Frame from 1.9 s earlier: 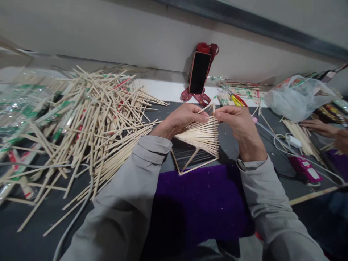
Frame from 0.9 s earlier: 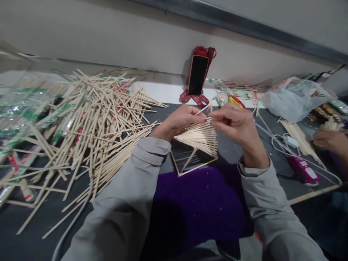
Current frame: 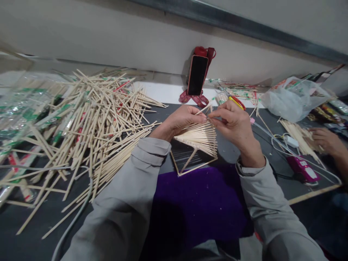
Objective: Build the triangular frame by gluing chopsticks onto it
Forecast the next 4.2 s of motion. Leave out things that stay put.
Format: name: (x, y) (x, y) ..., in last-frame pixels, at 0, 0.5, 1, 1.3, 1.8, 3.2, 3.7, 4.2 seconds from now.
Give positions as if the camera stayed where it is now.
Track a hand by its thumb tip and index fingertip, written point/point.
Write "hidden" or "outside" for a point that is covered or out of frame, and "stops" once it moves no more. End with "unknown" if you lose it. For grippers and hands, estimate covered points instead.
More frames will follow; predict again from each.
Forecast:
triangular chopstick frame: (198, 139) (198, 140) (198, 139) (198, 139) (209, 135) (218, 138) stops
left hand: (208, 123)/(206, 122) (208, 124)/(207, 123) (209, 123)/(207, 123) (208, 123)/(207, 123) (206, 123)/(203, 129) (196, 144)/(198, 141) (196, 145)/(200, 141) (196, 146)/(197, 142)
right hand: (212, 119)/(208, 119) (228, 113)/(222, 108) (213, 115)/(212, 122) (212, 115)/(212, 122) (227, 110)/(225, 115) (230, 112)/(228, 113) unknown

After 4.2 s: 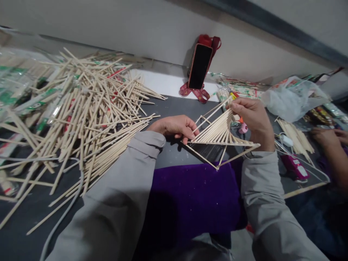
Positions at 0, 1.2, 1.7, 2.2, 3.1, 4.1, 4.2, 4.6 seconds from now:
triangular chopstick frame: (220, 134) (214, 124) (214, 124) (212, 123) (212, 123) (208, 119) (209, 118) (208, 116)
left hand: (196, 141)/(197, 138) (198, 140)/(197, 139) (199, 141)/(196, 140) (199, 140)/(196, 140) (199, 140)/(196, 140) (201, 136)/(199, 138) (200, 135)/(199, 137) (203, 133)/(201, 134)
right hand: (230, 106)/(227, 109) (209, 94)/(209, 97) (206, 94)/(208, 94) (205, 95)/(205, 99) (208, 93)/(207, 94) (243, 107)/(239, 108) (242, 105)/(238, 106) (240, 101)/(237, 97)

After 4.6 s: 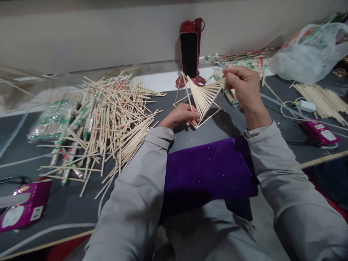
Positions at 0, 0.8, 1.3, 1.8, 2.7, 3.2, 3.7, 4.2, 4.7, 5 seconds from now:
pink hot glue gun: (245, 100) (245, 100) (245, 100) (245, 100) (251, 89) (290, 63) (248, 101) (231, 118) (217, 128) (212, 130)
right hand: (228, 76)/(224, 72) (204, 122)/(204, 124) (208, 121)/(207, 124) (222, 114)/(220, 119) (245, 101)/(245, 104) (259, 89)/(260, 87) (251, 112)/(246, 105) (246, 123)/(236, 119) (230, 135)/(227, 135) (229, 135)/(226, 133)

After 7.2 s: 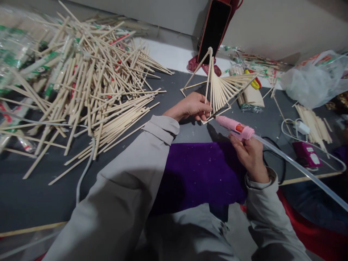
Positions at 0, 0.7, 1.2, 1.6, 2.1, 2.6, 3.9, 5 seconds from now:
pink hot glue gun: (235, 128) (236, 127) (238, 127) (236, 126) (236, 127) (298, 109) (259, 95) (259, 95)
right hand: (232, 139)/(231, 136) (232, 138)/(230, 135) (234, 138)/(233, 137) (232, 137)/(230, 132) (232, 138)/(231, 132) (294, 116)/(283, 116) (219, 118)/(217, 121) (209, 115)/(210, 122)

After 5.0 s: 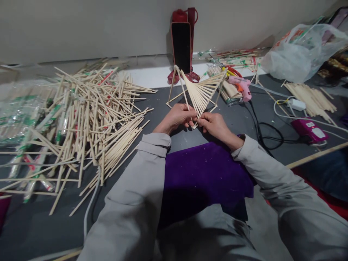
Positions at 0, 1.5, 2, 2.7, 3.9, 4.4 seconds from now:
triangular chopstick frame: (197, 94) (197, 94) (197, 95) (197, 96) (188, 99) (188, 98)
left hand: (197, 115)/(196, 116) (198, 115)/(197, 117) (199, 114)/(196, 117) (194, 106)/(190, 105) (180, 98)/(179, 97) (177, 96)/(180, 99)
right hand: (196, 119)/(200, 125) (198, 124)/(197, 123) (197, 120)/(198, 124) (196, 124)/(195, 126) (175, 64)/(174, 73) (171, 68)/(174, 75)

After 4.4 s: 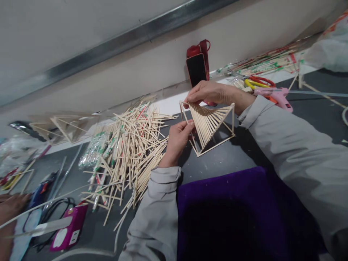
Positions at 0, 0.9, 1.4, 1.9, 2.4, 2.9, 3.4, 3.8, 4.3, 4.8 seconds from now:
triangular chopstick frame: (207, 123) (208, 123) (207, 124) (207, 123) (208, 125) (200, 126) (208, 126) stops
left hand: (195, 123)/(199, 124) (198, 126)/(198, 131) (199, 126)/(199, 132) (199, 125)/(199, 132) (199, 126)/(199, 131) (200, 126)/(197, 134) (199, 125)/(198, 132) (199, 125)/(199, 129) stops
right hand: (187, 99)/(190, 104) (188, 102)/(189, 109) (186, 104)/(189, 108) (187, 103)/(189, 109) (206, 79)/(204, 87) (204, 131)/(206, 129) (221, 200)/(225, 200) (263, 147)/(266, 150) (251, 127)/(252, 128) (273, 128)/(269, 126)

